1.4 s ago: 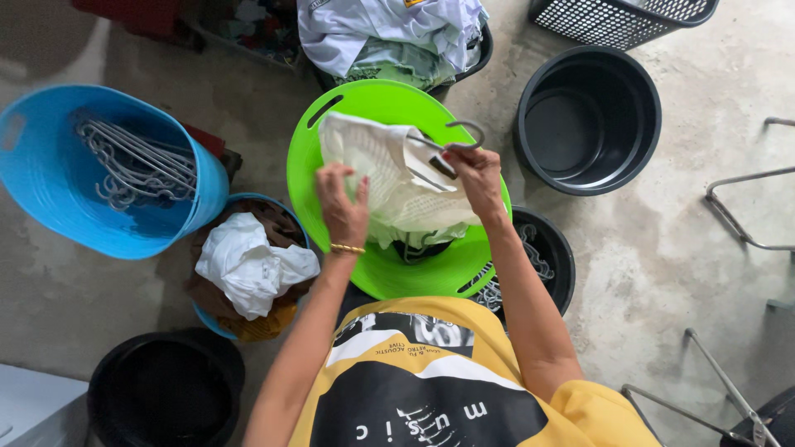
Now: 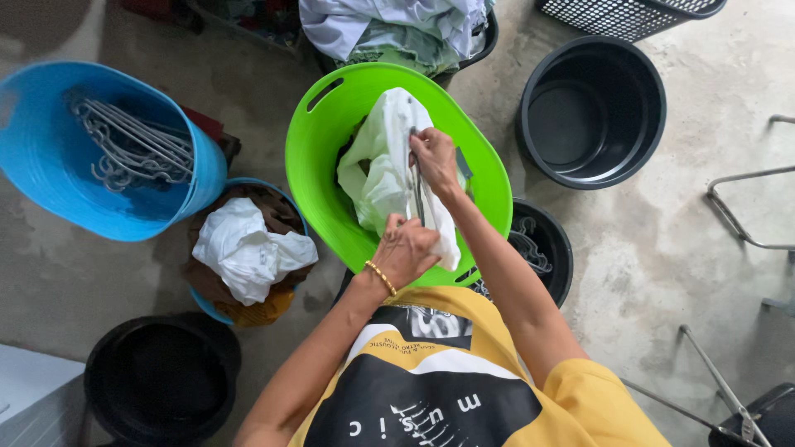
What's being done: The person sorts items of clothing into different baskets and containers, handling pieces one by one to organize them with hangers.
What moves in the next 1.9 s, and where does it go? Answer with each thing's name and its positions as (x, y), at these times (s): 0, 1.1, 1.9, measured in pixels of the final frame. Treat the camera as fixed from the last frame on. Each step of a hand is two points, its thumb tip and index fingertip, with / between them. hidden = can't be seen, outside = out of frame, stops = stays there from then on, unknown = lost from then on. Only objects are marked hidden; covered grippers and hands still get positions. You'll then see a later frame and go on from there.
white garment: (404, 168) (367, 157) (409, 124)
gray clothes hanger: (417, 186) (468, 208) (491, 142)
left hand: (438, 258)/(432, 248) (333, 168)/(334, 176) (399, 183)/(386, 168)
right hand: (412, 139)/(411, 146) (468, 196)/(465, 192) (468, 148)/(467, 145)

